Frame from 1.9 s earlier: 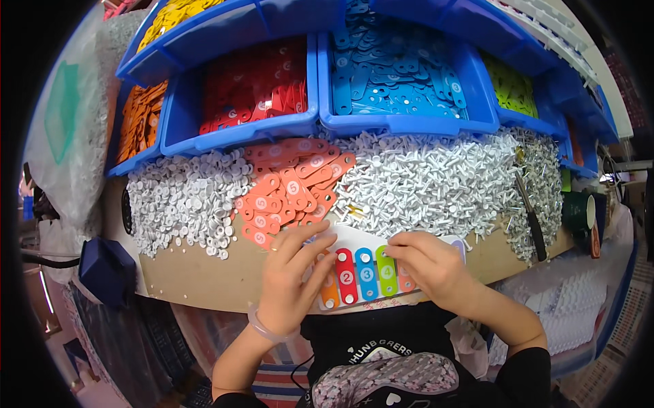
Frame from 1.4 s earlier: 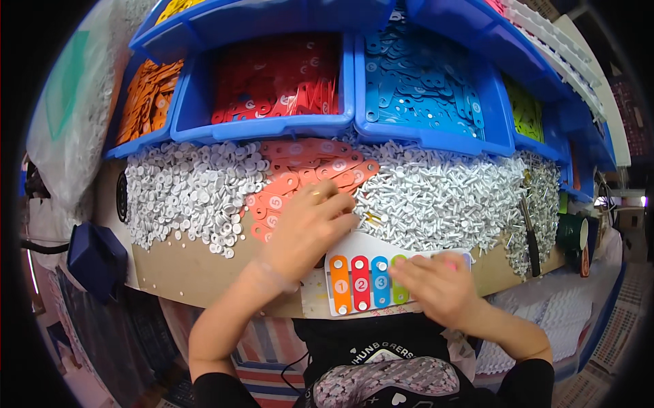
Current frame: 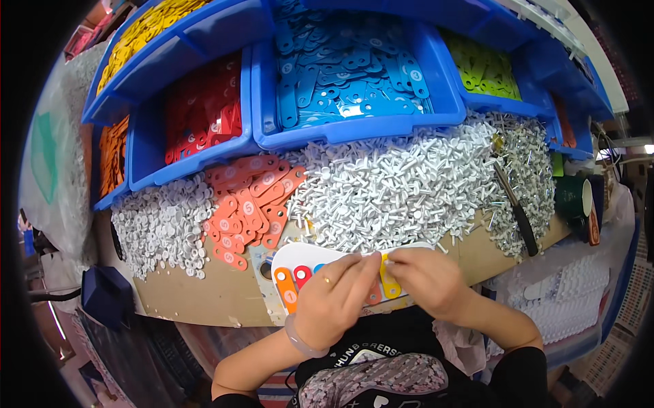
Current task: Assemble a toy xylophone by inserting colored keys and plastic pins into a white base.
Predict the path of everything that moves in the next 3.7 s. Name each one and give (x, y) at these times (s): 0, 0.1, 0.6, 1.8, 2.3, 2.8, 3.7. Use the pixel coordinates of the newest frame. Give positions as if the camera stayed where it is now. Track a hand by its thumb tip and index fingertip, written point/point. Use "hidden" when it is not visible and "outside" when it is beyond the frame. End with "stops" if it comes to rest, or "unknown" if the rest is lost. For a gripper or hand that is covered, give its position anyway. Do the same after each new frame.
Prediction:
left hand: (364, 284)/(376, 254) (360, 291)/(375, 261) (345, 225)/(345, 211) (326, 309)/(326, 294) (338, 321)/(340, 306) (290, 218)/(291, 207) (362, 304)/(368, 293)
right hand: (396, 277)/(394, 267) (394, 281)/(392, 269) (366, 220)/(367, 210) (369, 313)/(363, 309) (345, 246)/(339, 235) (331, 203)/(339, 202) (404, 303)/(403, 293)

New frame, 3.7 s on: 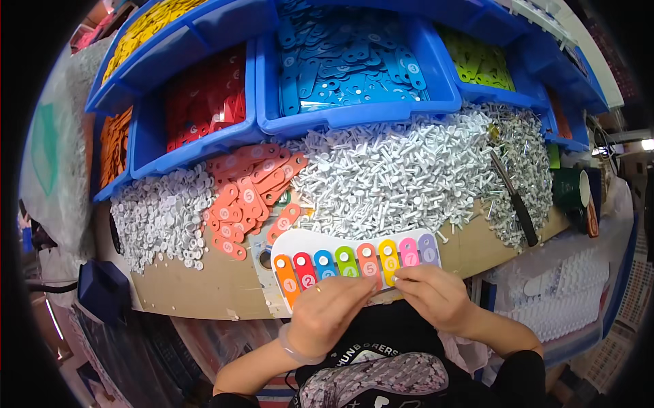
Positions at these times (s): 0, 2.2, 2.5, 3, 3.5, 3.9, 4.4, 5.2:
white plastic pin: hidden hidden hidden hidden (481, 212) (490, 229) (431, 243) (424, 238)
left hand: (363, 293)/(369, 280) (399, 284)/(411, 270) (403, 298)/(409, 273) (388, 291)/(405, 237) (431, 235)/(439, 226) (463, 235)/(465, 224) (386, 268)/(417, 239) (395, 277)/(420, 249)
right hand: (405, 291)/(404, 281) (430, 285)/(431, 277) (423, 294)/(425, 280) (438, 245)/(443, 239) (476, 223)/(480, 212) (486, 231)/(488, 223) (427, 249)/(434, 243) (480, 205)/(483, 191)

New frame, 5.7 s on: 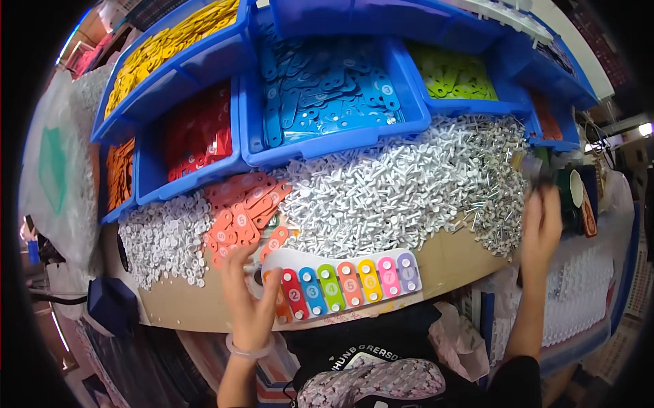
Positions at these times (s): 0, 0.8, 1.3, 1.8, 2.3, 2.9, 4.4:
small hammer with black handle: (541, 184) (401, 279) (371, 277) (335, 279) (333, 341) (384, 298) (429, 318)
left hand: (294, 282)/(274, 250) (314, 288)/(274, 257) (324, 296)/(278, 251) (323, 292)/(279, 247) (324, 286)/(335, 265) (319, 286)/(332, 266) (356, 320)/(366, 277)
right hand: (520, 207)/(521, 191) (407, 293)/(401, 284) (373, 299)/(357, 277) (339, 298)/(323, 271) (334, 343)/(303, 317) (376, 323)/(362, 297) (424, 327)/(419, 305)

